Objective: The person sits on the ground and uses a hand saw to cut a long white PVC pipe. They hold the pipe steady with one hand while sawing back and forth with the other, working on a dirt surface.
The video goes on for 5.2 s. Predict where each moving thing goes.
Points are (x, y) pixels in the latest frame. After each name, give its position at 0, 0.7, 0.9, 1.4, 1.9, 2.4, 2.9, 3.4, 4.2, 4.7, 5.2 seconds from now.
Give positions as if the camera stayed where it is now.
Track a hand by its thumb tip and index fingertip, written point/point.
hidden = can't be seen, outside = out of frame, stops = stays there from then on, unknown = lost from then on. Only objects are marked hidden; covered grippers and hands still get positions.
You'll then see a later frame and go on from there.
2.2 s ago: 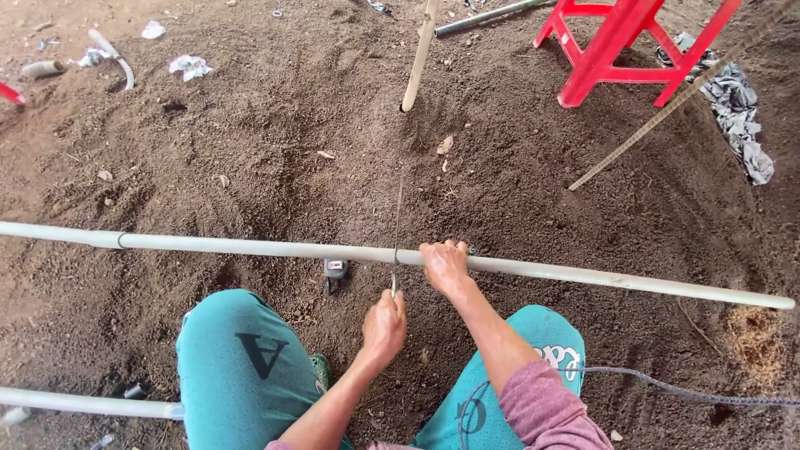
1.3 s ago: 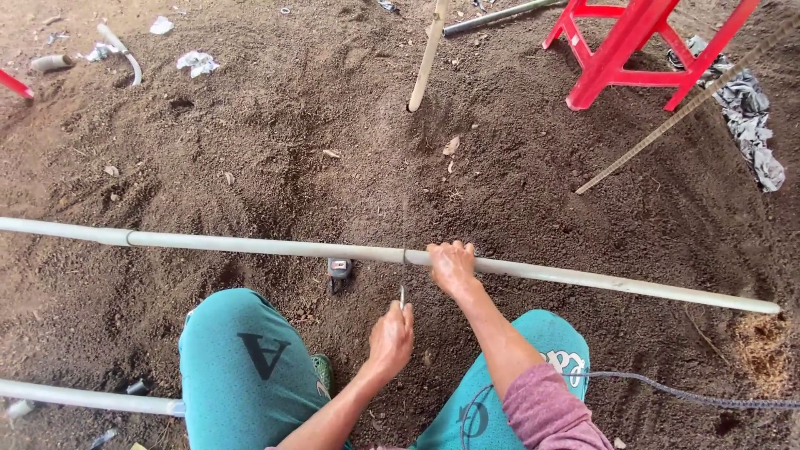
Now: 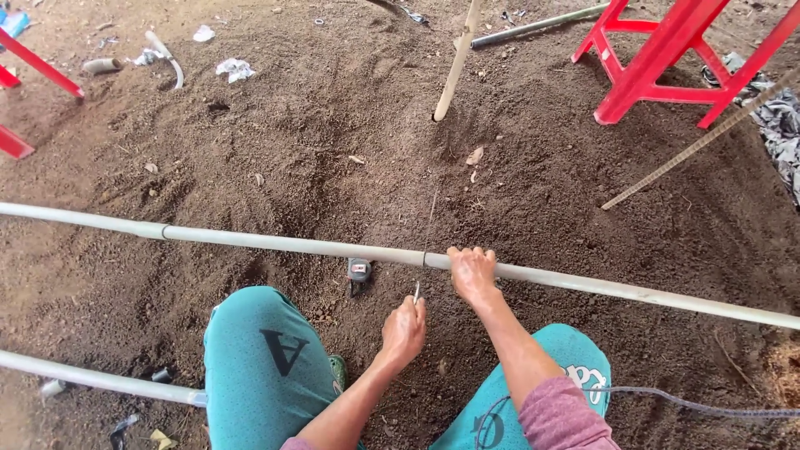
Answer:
long white PVC pipe: (411, 257) (413, 258) (411, 257) (419, 258) (410, 260) (407, 264) (405, 273) (406, 272) (395, 259) stops
hand saw blade with wrapped handle: (426, 246) (426, 250) (423, 251) (430, 262) (424, 241) (422, 242) (356, 217) (353, 210) (366, 227) (390, 256) (398, 276)
left hand: (420, 301)/(419, 316) (417, 301)/(423, 316) (421, 304)/(424, 317) (426, 314)/(427, 326) (416, 297)/(420, 309) (420, 297)/(418, 312) (379, 272)/(392, 278) (381, 261)/(393, 267) (379, 287)/(392, 302) (383, 316)/(384, 324) (390, 335)/(387, 344)
right hand: (460, 264)/(456, 260) (464, 265)/(454, 260) (463, 265)/(453, 260) (466, 265)/(457, 262) (460, 271)/(453, 267) (457, 277)/(448, 270) (447, 293)/(447, 277) (453, 294)/(451, 277) (457, 283)/(463, 271) stops

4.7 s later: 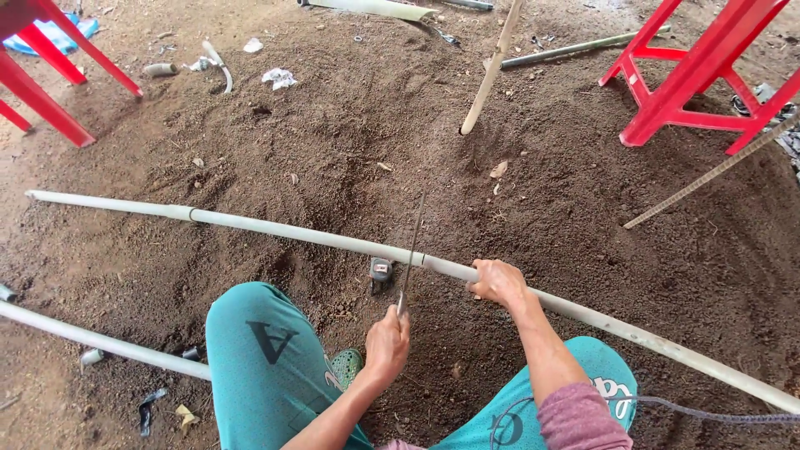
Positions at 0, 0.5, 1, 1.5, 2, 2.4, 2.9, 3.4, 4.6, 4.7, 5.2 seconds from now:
long white PVC pipe: (411, 257) (410, 258) (409, 262) (410, 257) (413, 258) (414, 258) (414, 257) (424, 265) (419, 272) stops
hand saw blade with wrapped handle: (411, 256) (417, 275) (419, 267) (420, 267) (421, 272) (423, 269) (423, 266) (434, 275) (428, 276) stops
left hand: (401, 312)/(402, 321) (407, 331)/(404, 341) (409, 322)/(406, 334) (410, 319)/(407, 330) (416, 324)/(410, 338) (413, 320)/(409, 335) (415, 315)/(412, 329) (429, 329)/(426, 341) (422, 334)/(419, 346) (420, 331)/(417, 344) (420, 328)/(417, 342)
right hand: (475, 286)/(479, 280) (475, 284)/(476, 278) (479, 279)/(478, 276) (478, 279)/(478, 277) (484, 280)/(485, 275) (485, 277)/(487, 271) (486, 277)/(486, 274) (494, 273)/(495, 273) (482, 291)/(487, 283) (485, 290)/(485, 283) (494, 287)/(489, 286)

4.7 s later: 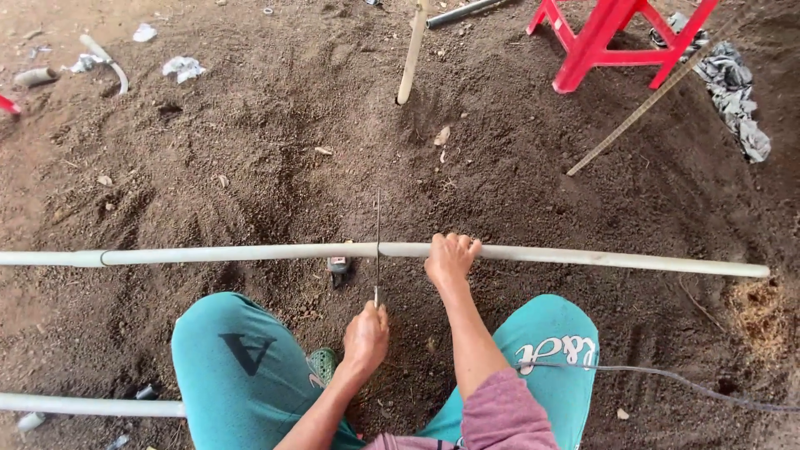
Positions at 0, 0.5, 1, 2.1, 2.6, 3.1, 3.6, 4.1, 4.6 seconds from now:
long white PVC pipe: (370, 250) (371, 251) (375, 249) (386, 258) (381, 262) (379, 259) (366, 248) stops
hand saw blade with wrapped handle: (378, 250) (380, 244) (386, 238) (391, 269) (391, 269) (391, 269) (378, 247) (374, 244) (375, 239)
left hand: (381, 306)/(381, 319) (381, 304)/(381, 318) (382, 287)/(384, 301) (349, 252)/(360, 255) (343, 251)/(349, 263) (339, 250)/(346, 262) (383, 286)/(383, 301) (376, 294)/(378, 306) (379, 285)/(382, 301)
right hand: (440, 253)/(439, 245) (447, 248)/(443, 249) (451, 257)/(446, 252) (654, 322)/(671, 306) (576, 258)/(582, 243) (442, 283)/(447, 263) (432, 259)/(437, 245) stops

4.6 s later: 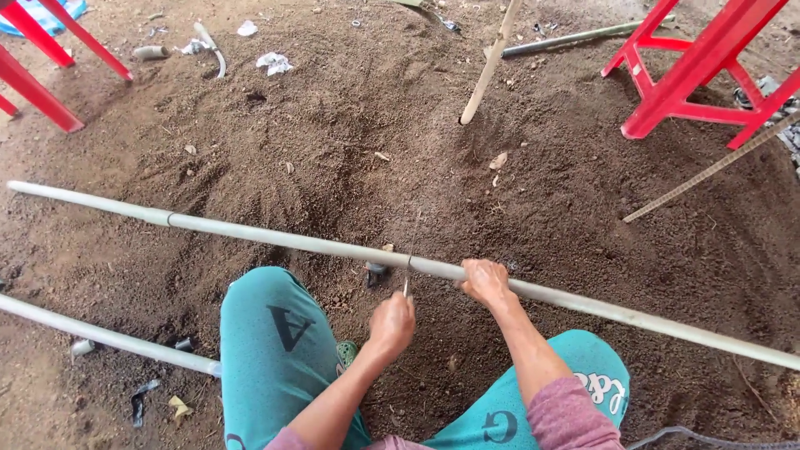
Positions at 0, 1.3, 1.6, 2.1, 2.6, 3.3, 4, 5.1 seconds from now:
hand saw blade with wrapped handle: (412, 252) (424, 265) (419, 254) (422, 251) (413, 245) (419, 254) (424, 258) (424, 260)
left hand: (408, 298)/(408, 315) (417, 309)/(419, 324) (418, 304)/(416, 317) (416, 300)/(416, 313) (412, 293)/(414, 306) (414, 306)/(417, 318) (419, 310)/(418, 322) (420, 311)/(419, 324)
right hand: (465, 279)/(468, 271) (474, 284)/(474, 277) (468, 280)/(470, 272) (473, 276)/(473, 273) (469, 280)/(468, 274) (479, 278)/(478, 268) (480, 267)/(481, 264) (480, 271)/(483, 263)

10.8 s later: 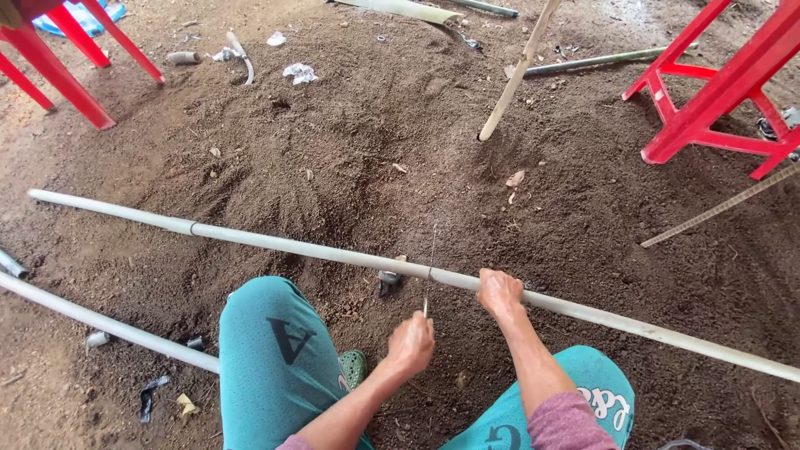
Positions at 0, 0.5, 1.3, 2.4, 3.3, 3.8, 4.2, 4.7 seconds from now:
long white PVC pipe: (419, 271) (424, 269) (420, 258) (398, 246) (404, 260) (380, 259) (370, 255) (372, 253)
hand saw blade with wrapped handle: (430, 270) (435, 274) (424, 266) (398, 254) (406, 270) (386, 266) (376, 259) (376, 276)
left hand: (426, 322)/(423, 333) (427, 330)/(422, 343) (418, 319)/(414, 335) (402, 318)/(413, 328) (390, 318)/(390, 339) (379, 316)/(380, 337) (366, 313)/(371, 332) (365, 326)/(366, 344)
right hand: (490, 289)/(490, 286) (492, 287)/(492, 283) (492, 273)/(491, 263) (479, 240)/(472, 235) (464, 297)/(474, 284) (449, 285)/(445, 276) (433, 276)/(437, 267) (435, 267)/(445, 265)

